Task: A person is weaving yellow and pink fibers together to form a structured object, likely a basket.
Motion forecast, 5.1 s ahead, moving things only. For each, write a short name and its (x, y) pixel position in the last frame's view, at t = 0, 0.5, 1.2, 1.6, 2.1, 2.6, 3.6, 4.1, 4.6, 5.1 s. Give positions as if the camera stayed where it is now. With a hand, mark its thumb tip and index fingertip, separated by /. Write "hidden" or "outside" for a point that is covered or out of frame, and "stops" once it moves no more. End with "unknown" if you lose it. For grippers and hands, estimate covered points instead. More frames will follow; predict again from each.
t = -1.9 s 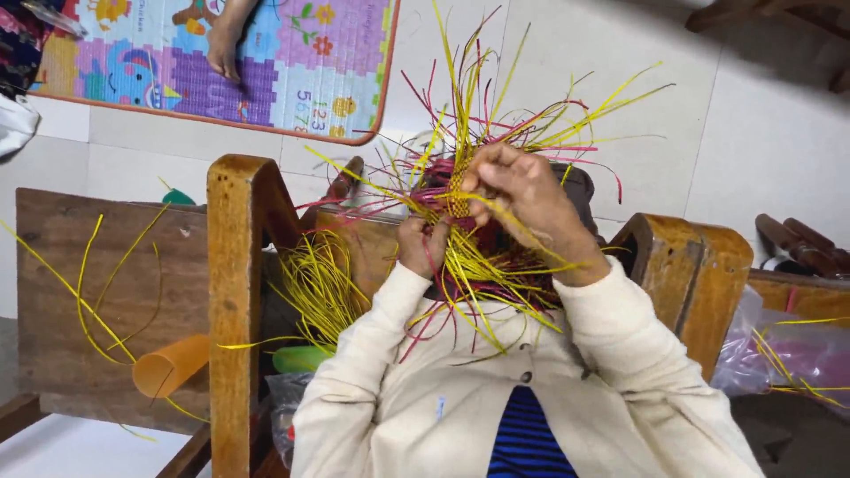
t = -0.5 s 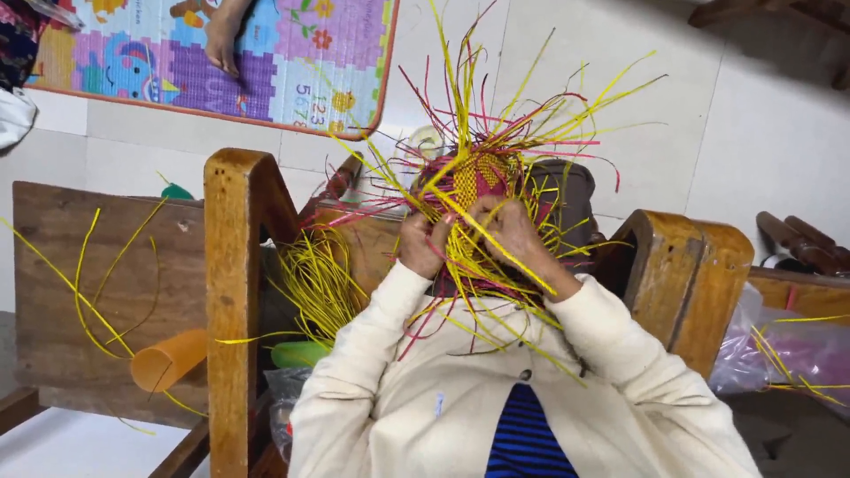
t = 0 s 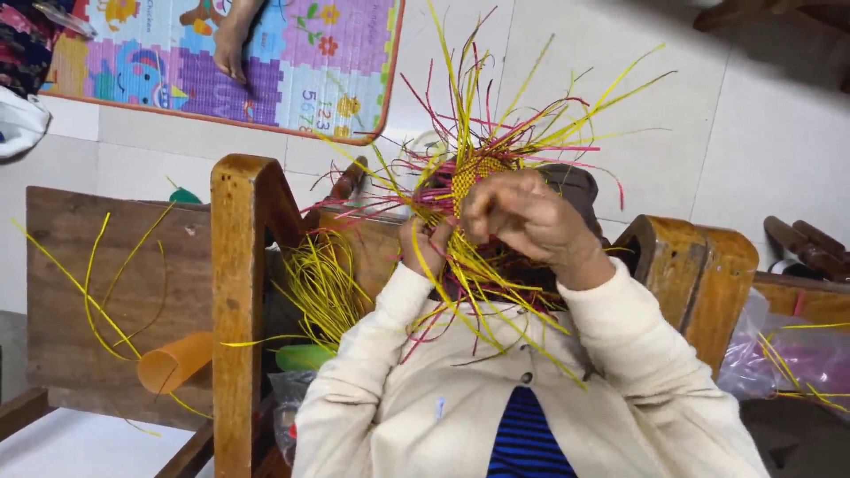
left hand: (451, 218)/(449, 223) (451, 222)/(452, 217) (447, 211)/(444, 212) (442, 216)/(444, 218) (441, 220)/(447, 218) (446, 215)/(452, 219) (451, 220)/(454, 218) (460, 213)/(457, 207) stops
right hand: (476, 204)/(465, 216) (457, 219)/(452, 213) (379, 278)/(375, 280) (465, 230)/(454, 215) (445, 216)/(441, 208) (460, 224)/(454, 225) (467, 237)/(464, 242) (465, 211)/(457, 205) (431, 261)/(430, 262) (465, 223)/(457, 204)

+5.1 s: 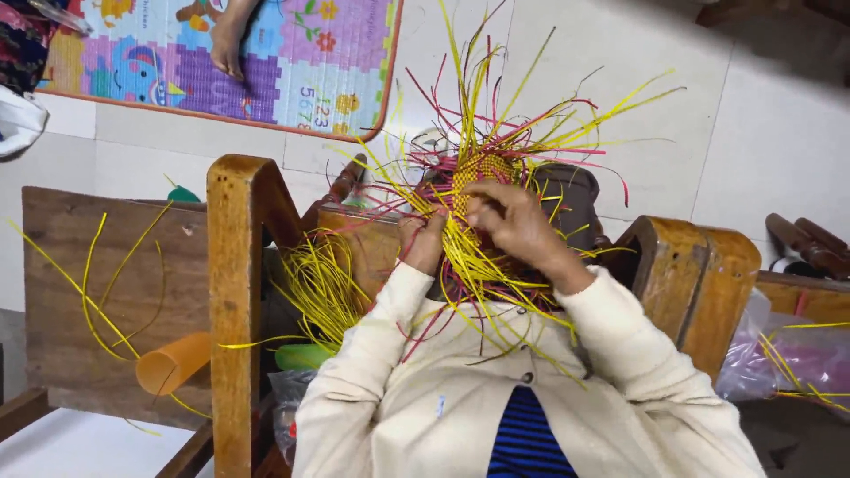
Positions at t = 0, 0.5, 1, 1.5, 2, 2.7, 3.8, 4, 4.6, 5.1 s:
left hand: (452, 204)/(451, 204) (447, 213)/(451, 213) (451, 216)/(457, 217) (455, 209)/(459, 212) (465, 213)/(460, 209) (450, 210)/(448, 203) (460, 199)/(458, 205) (438, 197)/(448, 208) (444, 224)/(447, 221) (452, 221)/(459, 215)
right hand: (465, 224)/(456, 204) (458, 206)/(453, 205) (470, 227)/(457, 222) (440, 197)/(436, 192) (466, 201)/(457, 202) (457, 206)/(448, 209) (480, 227)/(453, 225) (504, 232)/(493, 241) (451, 225)/(445, 205) (453, 208)/(451, 208)

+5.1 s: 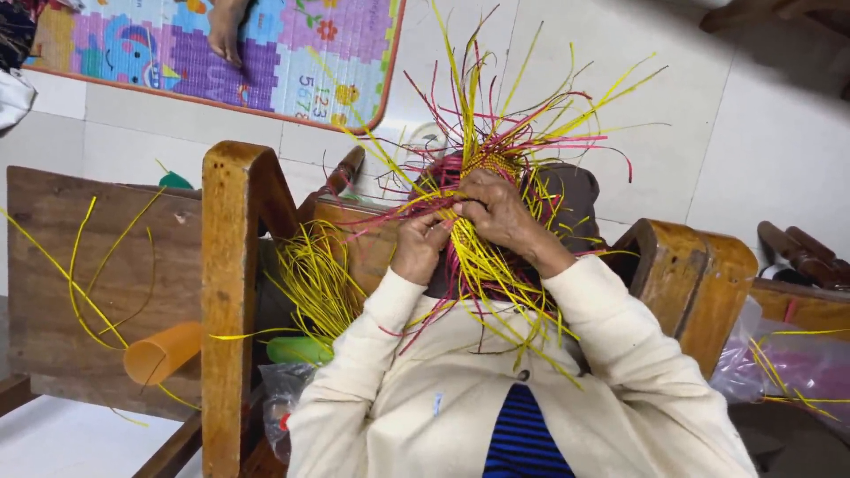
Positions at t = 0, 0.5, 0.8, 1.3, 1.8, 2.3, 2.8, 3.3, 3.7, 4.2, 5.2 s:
left hand: (453, 218)/(460, 212) (449, 222)/(453, 211) (439, 224)/(437, 207) (447, 222)/(448, 224) (442, 224)/(445, 228) (440, 225)/(445, 233) (443, 226)/(448, 232) (444, 227)/(449, 231) (444, 224)/(450, 233) (441, 225)/(448, 229) (441, 220)/(445, 217)
right hand: (454, 205)/(452, 204) (453, 198)/(449, 200) (462, 212)/(469, 199) (471, 219)/(465, 212) (470, 215)/(464, 212) (473, 220)/(464, 211) (467, 233)/(466, 217) (471, 228)/(470, 213) (475, 214)/(466, 200) (452, 226)/(442, 219) (455, 227)/(435, 229)

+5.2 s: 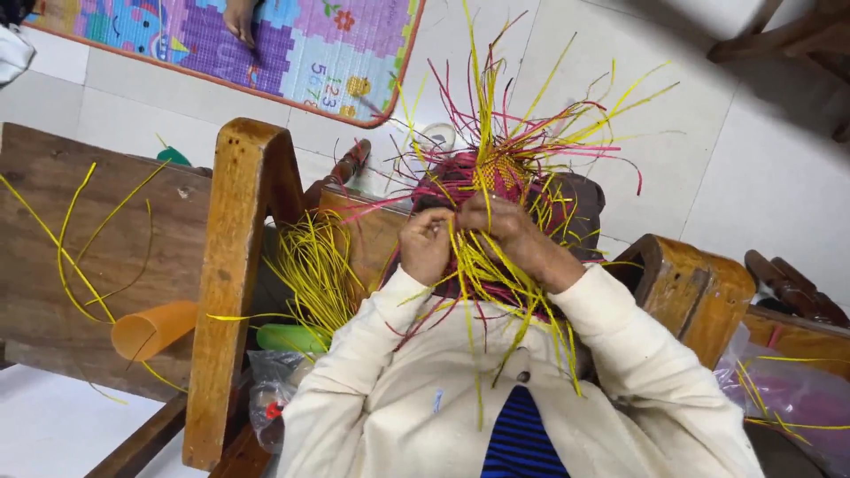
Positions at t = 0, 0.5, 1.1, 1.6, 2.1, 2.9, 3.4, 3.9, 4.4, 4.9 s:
left hand: (450, 217)/(455, 214) (456, 218)/(461, 215) (463, 219)/(466, 215) (462, 215)/(457, 222) (461, 222)/(465, 227) (460, 220)/(462, 224) (461, 204)/(462, 206) (461, 206)/(459, 216) (468, 214)/(471, 216) (476, 216)/(473, 213)
right hand: (468, 224)/(449, 224) (467, 211)/(454, 204) (472, 218)/(463, 220) (469, 219)/(464, 211) (476, 219)/(463, 216) (469, 207)/(468, 208) (465, 291)/(462, 265) (489, 239)/(481, 233) (486, 203)/(483, 205) (455, 223)/(452, 235)

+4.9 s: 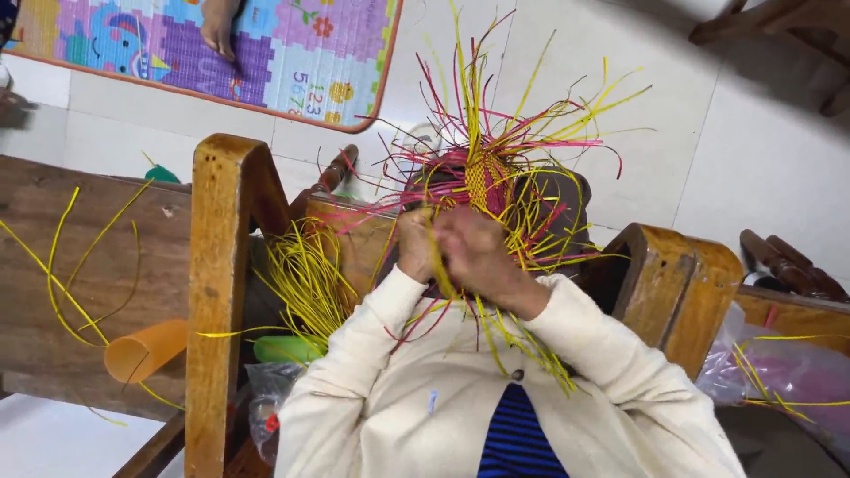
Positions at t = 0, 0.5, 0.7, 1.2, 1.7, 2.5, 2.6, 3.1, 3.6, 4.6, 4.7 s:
left hand: (462, 217)/(458, 214) (447, 225)/(444, 220) (440, 222)/(443, 219) (437, 218)/(441, 222) (436, 219)/(447, 221) (384, 228)/(388, 213) (411, 230)/(418, 216) (448, 215)/(453, 207) (444, 219)/(448, 210) stops
right hand: (436, 227)/(435, 239) (392, 294)/(397, 299) (411, 276)/(412, 278) (450, 195)/(443, 177) (442, 219)/(436, 210) (453, 210)/(452, 212) (451, 210)/(450, 214) (455, 235)/(449, 229) (449, 209)/(440, 203) (449, 201)/(444, 198) (450, 206)/(443, 206)

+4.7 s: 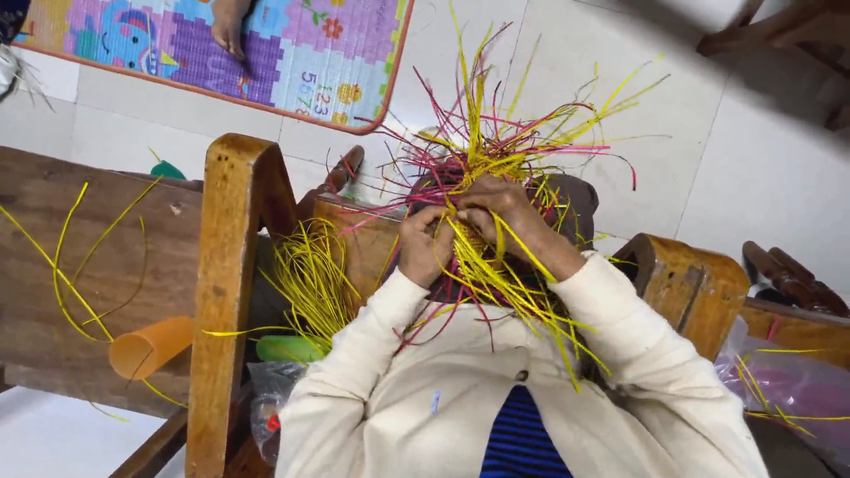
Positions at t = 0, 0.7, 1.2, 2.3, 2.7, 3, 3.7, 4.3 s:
right hand: (460, 211)/(453, 211) (464, 218)/(455, 218) (460, 206)/(455, 203) (473, 229)/(464, 231) (467, 206)/(456, 209) (466, 208)/(453, 186) (452, 251)/(469, 221) (456, 263)/(457, 238)

